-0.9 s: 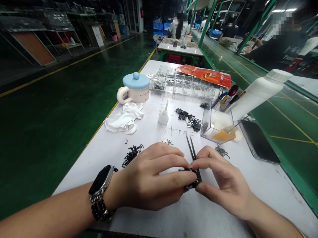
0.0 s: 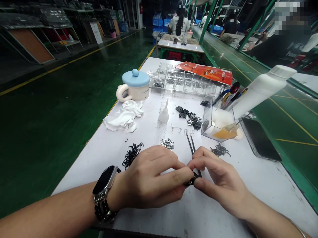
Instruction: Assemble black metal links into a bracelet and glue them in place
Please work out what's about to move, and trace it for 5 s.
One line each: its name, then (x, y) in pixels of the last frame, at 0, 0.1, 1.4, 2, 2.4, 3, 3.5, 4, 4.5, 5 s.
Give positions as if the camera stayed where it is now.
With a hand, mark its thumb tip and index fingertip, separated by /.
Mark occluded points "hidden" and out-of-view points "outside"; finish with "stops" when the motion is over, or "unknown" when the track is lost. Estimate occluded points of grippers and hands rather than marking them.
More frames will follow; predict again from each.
black metal link assembly: (191, 178) (189, 177) (183, 170) (184, 166) (183, 169) stops
small white glue bottle: (163, 114) (163, 114) (163, 114) (163, 114) (163, 114) (163, 111) (222, 133) (216, 147) (213, 147) (210, 148)
left hand: (178, 180)/(193, 181) (179, 178)/(194, 174) (188, 172)/(188, 173) (184, 170)/(186, 169) (183, 173)/(184, 169) (181, 172)/(181, 173) (178, 168)/(181, 169) (180, 169)/(181, 173) (181, 168)/(182, 173) (181, 169)/(183, 172)
right hand: (193, 179)/(188, 173) (193, 179)/(188, 171) (186, 168)/(190, 174) (182, 175)/(180, 169) (192, 145)/(192, 134) (160, 115)/(169, 114) (225, 126)/(226, 136) (218, 140)/(223, 147) (215, 141)/(221, 148) (216, 143)/(221, 150)

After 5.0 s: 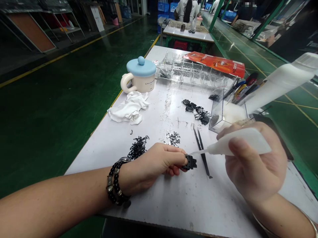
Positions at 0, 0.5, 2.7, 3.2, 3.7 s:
small white glue bottle: (238, 143) (239, 143) (168, 107) stops
thin metal rod: hidden hidden (253, 114) (251, 120) (249, 141)
right hand: (234, 138)/(239, 146) (234, 139)/(241, 148) (265, 117)/(263, 112) (264, 113)/(265, 107) (283, 140)/outside

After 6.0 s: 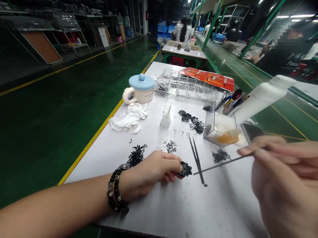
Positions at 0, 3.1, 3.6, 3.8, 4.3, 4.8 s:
black metal link assembly: (185, 170) (185, 170) (186, 170) (186, 170) (188, 175) (191, 178)
left hand: (182, 170)/(184, 171) (184, 170)/(186, 173) (183, 172)/(185, 174) (184, 172)/(186, 173) (188, 179)/(190, 176) (189, 183)/(189, 180)

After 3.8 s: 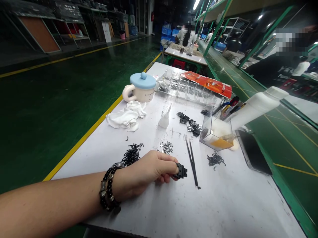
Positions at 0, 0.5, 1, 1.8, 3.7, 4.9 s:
black metal link assembly: (181, 171) (183, 176) (186, 179) (189, 176) hidden hidden
black and silver link assembly: (183, 120) (183, 120) (183, 120) (183, 120) (183, 120) (184, 158)
left hand: (179, 173)/(180, 174) (182, 180)/(184, 178) (184, 185)/(184, 181) (188, 180)/(187, 175) (195, 204)/(197, 195) (185, 168)/(183, 150)

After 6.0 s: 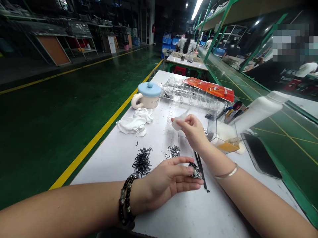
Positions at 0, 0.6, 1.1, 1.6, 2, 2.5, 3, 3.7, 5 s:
small white glue bottle: (179, 122) (259, 166) (249, 165) (249, 165) (249, 165) (251, 163) (248, 163) (176, 122) (175, 123)
black and silver link assembly: (195, 171) (196, 169) (197, 171) (197, 170) (197, 170) (197, 170) (197, 171) (202, 199) (199, 168)
left hand: (196, 169)/(194, 162) (195, 168)/(197, 162) (193, 169)/(196, 164) (194, 169)/(197, 165) (194, 169)/(197, 165) (194, 169)/(197, 165) (194, 169)/(196, 165) (206, 195)/(204, 190) (203, 175)/(200, 158)
right hand: (178, 120)/(183, 123) (262, 166)/(255, 165) (250, 166)/(246, 164) (249, 165)/(245, 164) (249, 166)/(245, 165) (254, 164)/(248, 162) (249, 163)/(243, 163) (176, 126)/(182, 118) (201, 148)/(202, 153)

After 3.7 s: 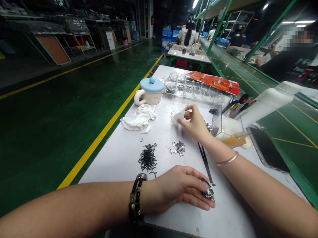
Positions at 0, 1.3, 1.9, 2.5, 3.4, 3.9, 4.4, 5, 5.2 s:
black and silver link assembly: (208, 192) (204, 162) (202, 161) (203, 161) (203, 161) (201, 160) (202, 161) (202, 162) (203, 164)
small metal link piece: hidden (203, 143) (204, 150) (206, 152) (207, 160) hidden hidden hidden hidden
left hand: (212, 188)/(210, 183) (209, 169)/(206, 152) (205, 163)/(205, 152) (205, 162)/(207, 153) (206, 159)/(201, 155) (204, 158)/(199, 153) (206, 160)/(200, 154) (207, 162)/(199, 156) (208, 164)/(201, 158)
right hand: (179, 122)/(185, 113) (206, 142)/(206, 147) (211, 151)/(206, 150) (211, 155)/(209, 153) (208, 160)/(206, 158) (209, 158)/(210, 161) (212, 161)/(211, 164) (212, 163)/(213, 167) (212, 165)/(213, 170)

